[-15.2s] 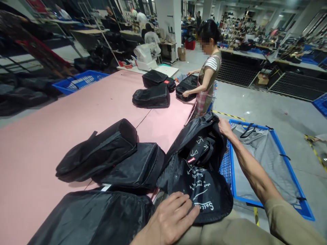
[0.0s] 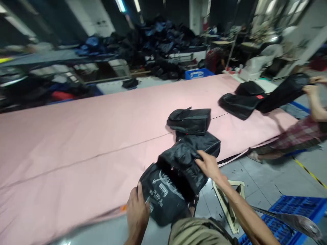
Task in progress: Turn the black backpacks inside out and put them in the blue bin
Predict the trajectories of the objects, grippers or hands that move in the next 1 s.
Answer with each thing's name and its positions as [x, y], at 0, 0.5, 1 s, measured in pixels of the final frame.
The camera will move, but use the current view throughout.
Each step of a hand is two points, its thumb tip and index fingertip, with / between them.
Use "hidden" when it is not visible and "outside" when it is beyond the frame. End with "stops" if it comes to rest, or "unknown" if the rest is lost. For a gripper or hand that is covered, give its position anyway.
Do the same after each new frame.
black backpack with white print: [171, 182] [196, 161] [244, 190]
right hand: [196, 160]/[194, 154] [193, 162]/[189, 155] [252, 191]/[254, 180]

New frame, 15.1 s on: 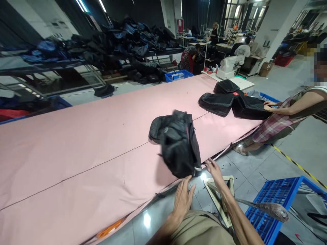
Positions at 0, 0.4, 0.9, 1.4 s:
black backpack with white print: [180, 145] [200, 142] [188, 144] [176, 166]
left hand: [194, 184]/[191, 178] [195, 159]/[188, 152] [170, 149]/[170, 150] [184, 197]/[177, 199]
right hand: [206, 159]/[206, 157] [210, 137]/[212, 138] [202, 139]/[205, 131] [195, 148]/[190, 136]

